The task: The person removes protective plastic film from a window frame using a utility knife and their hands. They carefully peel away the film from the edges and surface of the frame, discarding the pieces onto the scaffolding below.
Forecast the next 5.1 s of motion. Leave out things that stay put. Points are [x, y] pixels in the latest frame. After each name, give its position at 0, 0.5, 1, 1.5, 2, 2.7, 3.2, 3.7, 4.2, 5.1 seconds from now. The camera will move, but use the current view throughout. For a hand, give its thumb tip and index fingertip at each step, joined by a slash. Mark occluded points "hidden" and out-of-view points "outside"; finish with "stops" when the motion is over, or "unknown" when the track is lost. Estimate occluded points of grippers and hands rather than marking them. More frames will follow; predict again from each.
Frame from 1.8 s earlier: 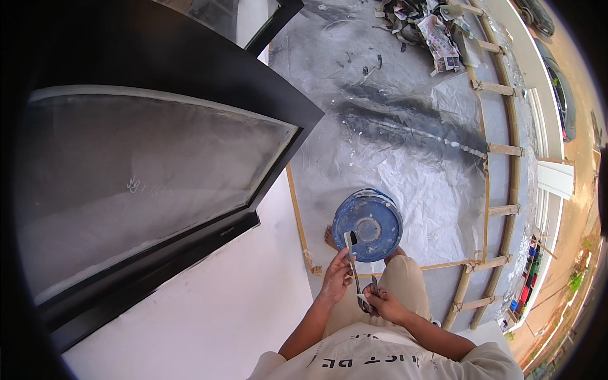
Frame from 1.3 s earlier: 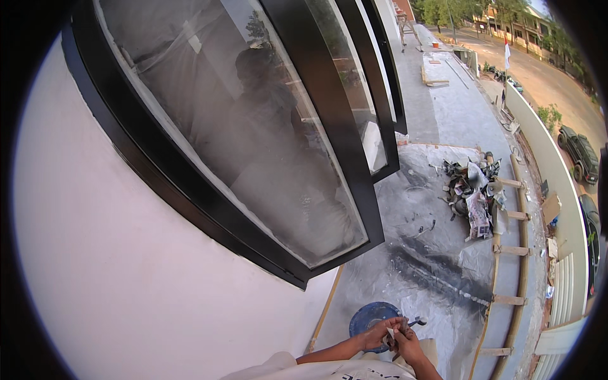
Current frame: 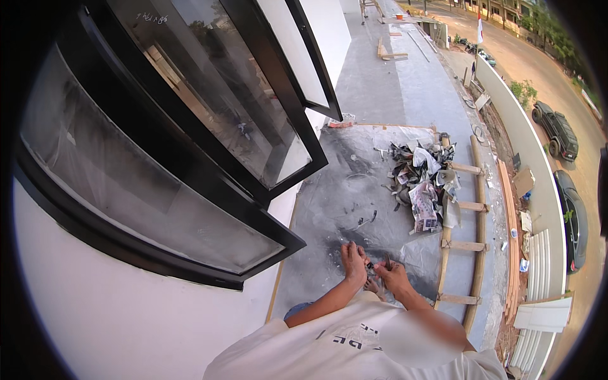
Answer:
blue paint bucket: [297, 311] [297, 311] [297, 311] [297, 311] [297, 311] [321, 300] [347, 236] [337, 215] [326, 222] [328, 229]
black window sash with plastic film: [133, 185] [133, 185] [133, 185] [133, 185] [133, 185] [133, 185] [133, 185] [133, 185] [133, 185] [241, 257]
small utility knife blade: [389, 264] [368, 246] [354, 233] [343, 222] [311, 292] [327, 262] [348, 200] [333, 187] [322, 196] [258, 250]
paint-stained tape strip: [371, 266] [376, 238] hidden hidden hidden hidden hidden hidden hidden hidden
left hand: [355, 240]/[356, 242] [368, 231]/[377, 233] [338, 227]/[345, 230] [353, 287]/[357, 285] [328, 346]/[335, 349] [331, 322]/[338, 325] [354, 259]/[363, 265] [342, 239]/[348, 244] [332, 242]/[340, 248] [289, 222]/[280, 242]
right hand: [378, 261]/[378, 265] [376, 234]/[378, 233] [427, 160]/[432, 159] [341, 218]/[343, 218] [312, 295]/[316, 295] [327, 266]/[332, 268] [348, 204]/[352, 208] [334, 189]/[337, 193] [322, 199]/[324, 204] [259, 255]/[265, 254]

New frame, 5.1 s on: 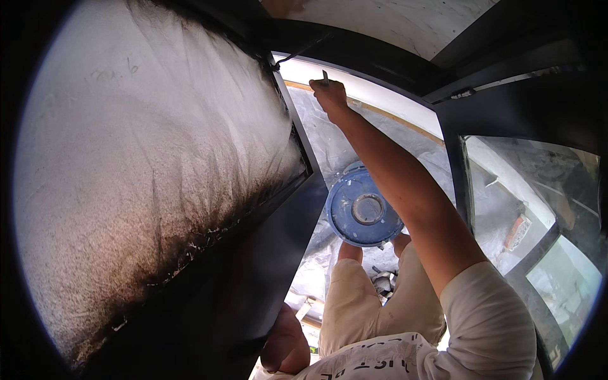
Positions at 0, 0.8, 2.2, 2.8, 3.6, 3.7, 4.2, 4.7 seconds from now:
black window sash with plastic film: [157, 171] [158, 120] [134, 143] [144, 119] stops
small utility knife blade: [325, 76] [285, 64] [364, 193] hidden hidden hidden hidden [362, 168]
black window stay hook: [302, 49] [273, 69] [341, 81] [330, 84] [323, 83] stops
left hand: [218, 360]/[188, 316] [204, 352]/[187, 337] [90, 251]/[94, 227] [306, 88]/[310, 89] [325, 80]/[328, 86] stops
right hand: [311, 81]/[316, 91] [292, 59]/[294, 62] [365, 193]/[374, 187] [327, 98]/[331, 99] [324, 97]/[324, 104] [321, 97]/[322, 102] [326, 114]/[326, 111] [330, 102]/[331, 103]

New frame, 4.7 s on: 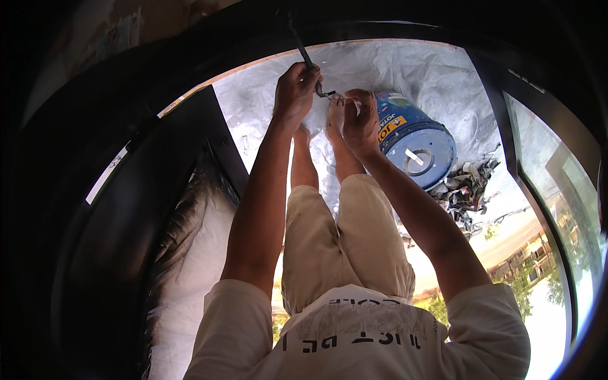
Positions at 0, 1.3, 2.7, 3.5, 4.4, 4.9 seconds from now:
black window stay hook: [306, 58] [302, 58] [292, 59] [303, 62] [302, 67] [302, 67]
small dark tape scrap: [333, 95] [324, 100] [355, 61] hidden hidden hidden
left hand: [319, 68]/[321, 71] [315, 71]/[315, 76] [310, 72]/[307, 78] [310, 73]/[318, 74] [307, 99]/[308, 100] [307, 100]/[306, 96]
right hand: [343, 96]/[344, 95] [329, 109]/[327, 106] [367, 61]/[353, 62] [327, 92]/[324, 96] [319, 96]/[318, 93] [320, 94]/[321, 92]

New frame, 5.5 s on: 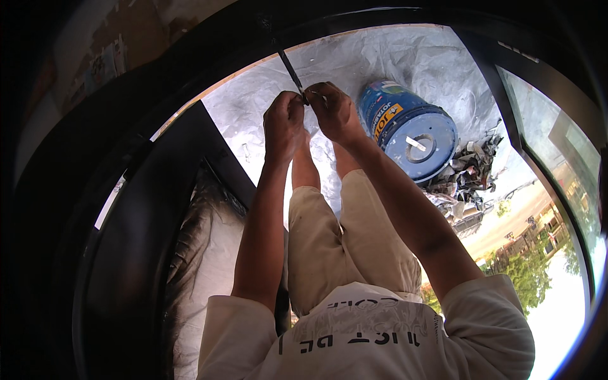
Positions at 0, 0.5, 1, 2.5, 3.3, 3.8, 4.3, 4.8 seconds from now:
black window stay hook: [290, 70] [287, 67] [290, 68] [306, 66] [288, 71] [289, 76] [288, 72] [291, 69]
long white masking tape strip: hidden hidden [303, 91] [308, 83] [291, 88] [299, 88] [286, 99] [300, 81]
left hand: [298, 99]/[300, 102] [289, 95]/[299, 94] [299, 93]/[304, 91] [323, 107]/[320, 99] [296, 112]/[310, 113] [308, 108]/[306, 118] [301, 104]/[312, 116] [314, 105]/[312, 117]
right hand: [310, 97]/[311, 93] [313, 107]/[310, 103] [314, 108]/[312, 103] [305, 96]/[307, 90] [300, 87]/[276, 84] [306, 91]/[311, 92] [327, 76]/[310, 74] [298, 71]/[305, 74]

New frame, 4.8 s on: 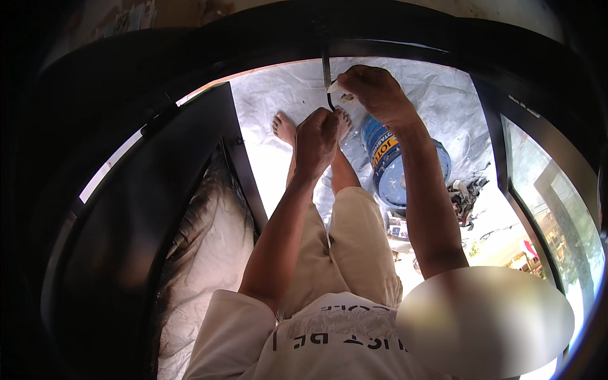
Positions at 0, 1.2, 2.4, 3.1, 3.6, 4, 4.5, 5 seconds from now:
long white masking tape strip: [337, 89] [314, 86] [307, 74] [314, 78] [342, 65] [271, 73] [340, 58] [266, 92]
left hand: [339, 115]/[333, 126] [336, 110]/[329, 114] [353, 110]/[350, 121] [318, 107]/[321, 123] [315, 107]/[317, 124] [350, 114]/[344, 113] [324, 100]/[324, 120] [350, 118]/[341, 116]
right hand: [338, 79]/[341, 85] [304, 119]/[310, 117] [271, 144]/[279, 143] [336, 74]/[327, 85] [343, 63]/[328, 69] [269, 106]/[276, 99] [330, 56]/[291, 58] [283, 103]/[282, 91]

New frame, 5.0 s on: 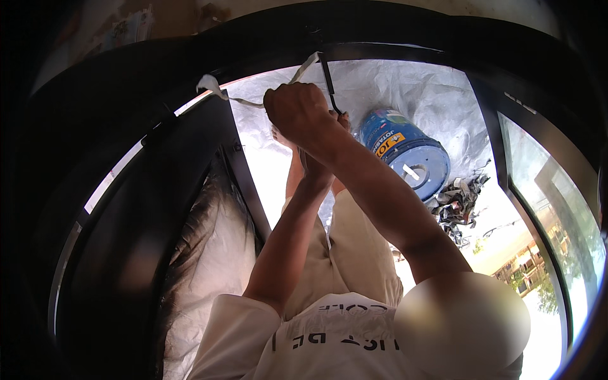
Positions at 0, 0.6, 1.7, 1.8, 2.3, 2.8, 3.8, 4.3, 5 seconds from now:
small utility knife blade: [411, 173] [411, 173] [411, 173] [411, 173] [411, 173] [411, 173] [411, 173] [412, 171] [310, 44]
black window stay hook: [329, 81] [313, 73] [306, 82] [305, 79] [322, 80] [324, 81] [316, 84] [312, 83] hidden
long white masking tape strip: [261, 100] [346, 67] [415, 144] [408, 145] [350, 129] [358, 126] hidden hidden hidden
left hand: [345, 123]/[336, 120] [313, 103]/[318, 121] [312, 115]/[314, 130] [310, 113]/[313, 128] [332, 114]/[336, 121] [345, 114]/[342, 116] [335, 115]/[328, 114] [325, 113]/[326, 129] [331, 120]/[322, 120]
right hand: [279, 110]/[277, 98] [325, 47]/[293, 54] [411, 168]/[415, 171] [404, 174]/[407, 180] [347, 145]/[348, 149] [373, 122]/[352, 131] [353, 120]/[343, 112] [424, 181]/[430, 170] [307, 64]/[307, 61]

